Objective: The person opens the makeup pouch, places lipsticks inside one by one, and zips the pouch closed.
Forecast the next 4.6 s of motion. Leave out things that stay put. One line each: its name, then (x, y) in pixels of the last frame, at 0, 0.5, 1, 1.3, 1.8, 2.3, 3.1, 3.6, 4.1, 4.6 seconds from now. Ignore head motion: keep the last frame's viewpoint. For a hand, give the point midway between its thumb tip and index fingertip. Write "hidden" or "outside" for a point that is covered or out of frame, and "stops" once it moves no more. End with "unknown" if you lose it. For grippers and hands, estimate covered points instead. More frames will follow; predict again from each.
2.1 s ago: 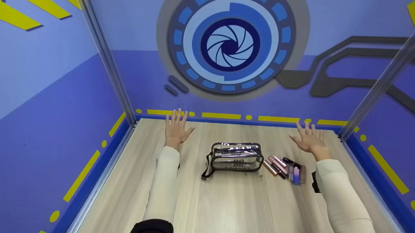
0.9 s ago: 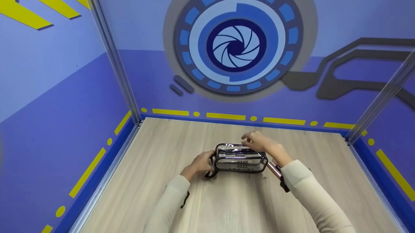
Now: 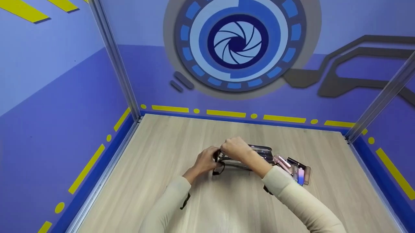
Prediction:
left hand: (225, 160) (224, 160) (225, 162) (224, 163) (224, 164) (222, 163) (220, 164) (220, 161) (215, 156) (221, 159)

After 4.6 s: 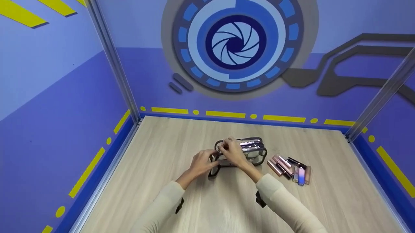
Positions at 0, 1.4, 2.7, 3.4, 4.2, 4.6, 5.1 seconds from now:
clear makeup pouch with black trim: (241, 153) (240, 154) (233, 153) (236, 153) stops
left hand: (221, 159) (218, 157) (212, 155) (228, 141) (228, 144) stops
right hand: (224, 150) (230, 148) (262, 146) (264, 147) (264, 150) (263, 159) (268, 158)

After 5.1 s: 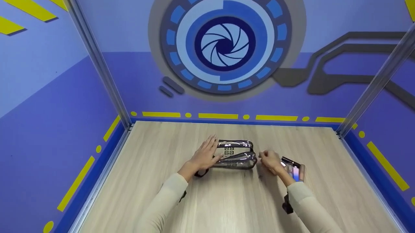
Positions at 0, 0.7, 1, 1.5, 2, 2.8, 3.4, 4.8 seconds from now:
rose gold lipstick: hidden (265, 165) (264, 166) (264, 146) (244, 138) (241, 154) hidden hidden
right hand: (262, 159) (268, 167) (267, 168) (267, 150) (247, 140) (239, 158) (254, 145) (278, 156)

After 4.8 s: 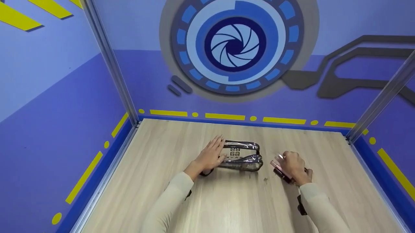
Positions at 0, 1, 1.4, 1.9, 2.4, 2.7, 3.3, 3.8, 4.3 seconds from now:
metallic pink lipstick: (283, 159) (244, 150) (245, 154) hidden hidden hidden hidden hidden hidden
slim black lipstick: (298, 166) (298, 166) (298, 166) (298, 166) (296, 164) (295, 163) (289, 148) (253, 141) (243, 156)
right hand: (284, 159) (244, 155) (245, 155) (281, 148) (303, 165) (300, 166) (292, 151) (256, 143) (246, 156)

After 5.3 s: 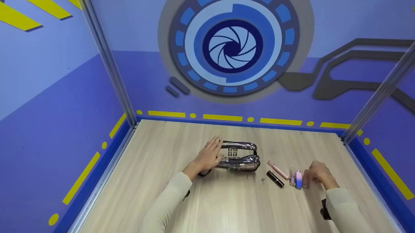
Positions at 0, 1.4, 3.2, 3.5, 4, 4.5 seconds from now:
long pale pink lip gloss: (278, 170) (278, 170) (278, 170) (276, 168) (274, 166) (267, 142)

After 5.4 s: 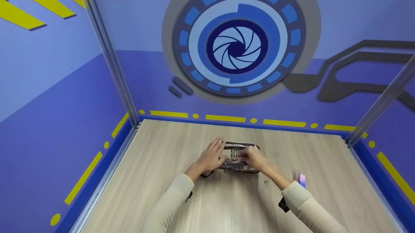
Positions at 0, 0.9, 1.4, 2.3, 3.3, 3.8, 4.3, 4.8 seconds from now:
black lipstick with gold band: hidden (277, 180) (276, 176) (246, 154) (238, 159) stops
right hand: (243, 159) (278, 181) (279, 180) (251, 155) (247, 159) (284, 156) (305, 181) (306, 182)

